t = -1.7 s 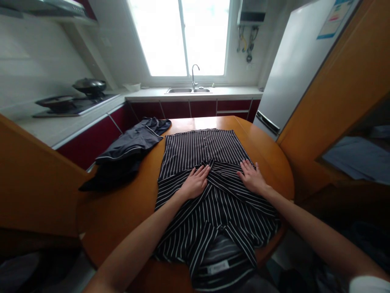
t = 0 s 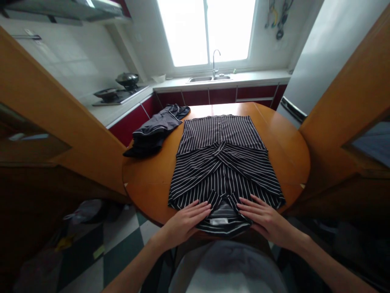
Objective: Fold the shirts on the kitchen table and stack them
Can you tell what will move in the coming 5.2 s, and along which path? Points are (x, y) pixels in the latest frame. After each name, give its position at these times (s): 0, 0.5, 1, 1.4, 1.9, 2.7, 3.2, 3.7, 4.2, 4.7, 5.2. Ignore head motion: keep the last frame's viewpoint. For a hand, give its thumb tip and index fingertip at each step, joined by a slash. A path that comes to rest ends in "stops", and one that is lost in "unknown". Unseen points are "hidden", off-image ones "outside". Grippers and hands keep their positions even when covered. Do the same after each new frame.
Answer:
black shirt with white stripes: (222, 164) (222, 158) (222, 157) stops
left hand: (200, 225)/(215, 212) (205, 197)/(207, 197) (203, 191)/(203, 186) (200, 200)/(200, 185) (196, 204)/(200, 202) (219, 211)/(222, 190) (203, 195)/(207, 184) (198, 182)/(205, 179) (183, 196)/(182, 191) (174, 198)/(175, 197) (168, 200)/(170, 200)
right hand: (251, 224)/(237, 214) (249, 198)/(244, 195) (249, 193)/(245, 187) (252, 193)/(251, 184) (256, 198)/(243, 195) (237, 206)/(237, 186) (248, 189)/(246, 182) (242, 169)/(239, 162) (270, 193)/(271, 191) (287, 189)/(284, 189) (295, 189)/(289, 189)

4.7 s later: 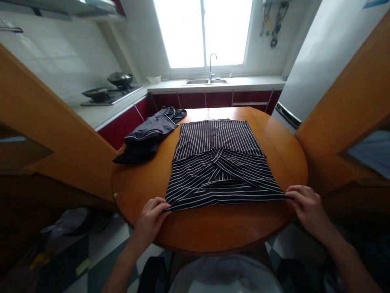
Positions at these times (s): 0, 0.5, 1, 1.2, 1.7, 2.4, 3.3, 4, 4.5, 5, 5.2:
left hand: (170, 210)/(170, 209) (163, 213)/(165, 213) (168, 222)/(169, 219) (171, 222)/(172, 221) (192, 208)/(198, 193) (232, 222)/(232, 194) (220, 214)/(216, 191) (227, 219)/(227, 195) (207, 207)/(222, 194) (193, 206)/(213, 193) (194, 195)/(208, 187)
right hand: (288, 199)/(284, 198) (295, 199)/(289, 198) (292, 208)/(286, 201) (286, 209)/(285, 209) (269, 200)/(262, 187) (233, 213)/(227, 192) (238, 210)/(234, 189) (240, 213)/(235, 192) (244, 208)/(234, 194) (262, 199)/(243, 193) (257, 189)/(245, 189)

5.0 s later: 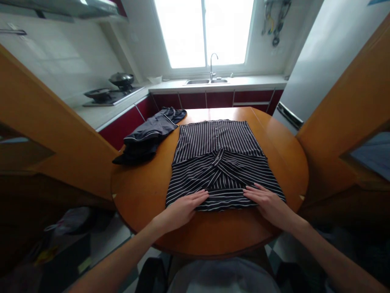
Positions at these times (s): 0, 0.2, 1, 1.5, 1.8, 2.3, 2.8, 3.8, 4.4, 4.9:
black shirt with white stripes: (220, 162) (220, 158) (218, 154) (218, 152) (218, 149) (215, 144) (215, 143) (215, 142) (215, 145) (215, 149)
left hand: (190, 208)/(211, 195) (192, 197)/(206, 189) (170, 176)/(173, 169) (177, 171)/(177, 171) (173, 160)/(173, 161) (180, 138)/(179, 141) (176, 141)/(173, 144) (168, 164)/(169, 167) (174, 169)/(172, 167) (167, 175)/(168, 168)
right hand: (260, 202)/(241, 196) (255, 192)/(243, 191) (268, 165)/(268, 163) (269, 161)/(269, 164) (268, 148)/(267, 152) (251, 130)/(251, 133) (252, 137)/(253, 140) (264, 156)/(263, 158) (265, 156)/(265, 159) (275, 152)/(273, 153)

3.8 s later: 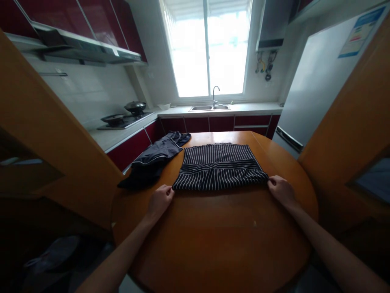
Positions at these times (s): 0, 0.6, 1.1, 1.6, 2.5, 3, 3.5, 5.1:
black shirt with white stripes: (219, 167) (219, 169) (219, 173) (221, 173) (219, 169) (220, 169) (217, 178) (214, 189)
left hand: (172, 189)/(173, 192) (178, 195)/(176, 192) (171, 201)/(171, 193) (193, 173)/(188, 174) (209, 183)/(206, 173) (190, 201)/(196, 191) (162, 204)/(174, 195) (169, 189)/(167, 191)
right hand: (269, 181)/(268, 183) (270, 181)/(271, 184) (279, 177)/(279, 178) (252, 164)/(253, 164) (245, 171)/(245, 165) (267, 187)/(260, 180) (274, 198)/(265, 195) (264, 177)/(262, 178)

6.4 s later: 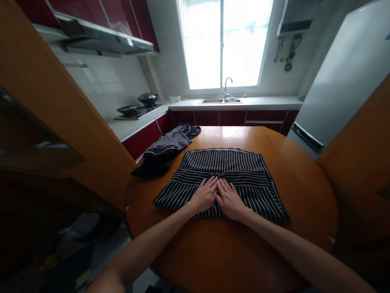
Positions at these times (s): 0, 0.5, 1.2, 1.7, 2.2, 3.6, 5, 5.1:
left hand: (217, 192)/(222, 182) (215, 187)/(215, 177) (213, 183)/(212, 175) (213, 181)/(212, 174) (240, 171)/(238, 176) (243, 186)/(248, 178) (160, 207)/(165, 202) (160, 210)/(166, 206)
right hand: (216, 197)/(216, 183) (244, 178)/(245, 172) (259, 175)/(261, 180) (265, 177)/(265, 180) (265, 170)/(266, 178) (262, 189)/(265, 175) (285, 222)/(278, 220) (292, 222)/(285, 220)

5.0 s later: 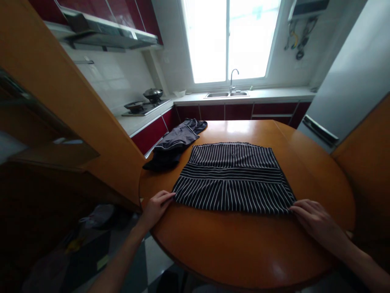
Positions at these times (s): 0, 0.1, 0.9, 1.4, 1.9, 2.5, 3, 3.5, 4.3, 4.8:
black shirt with white stripes: (232, 176) (234, 176) (234, 181) (233, 184) (237, 179) (236, 195) (237, 195) (237, 197) (234, 195) (234, 195)
left hand: (172, 199)/(177, 194) (172, 201)/(177, 197) (197, 156)/(195, 151) (201, 147)/(195, 147) (181, 154)/(178, 150) (172, 201)/(176, 200) (202, 205)/(205, 193) (204, 222)/(214, 223) (201, 181)/(200, 171) (187, 171)/(186, 175)
right hand: (297, 215)/(290, 212) (305, 215)/(297, 213) (270, 153)/(270, 151) unknown

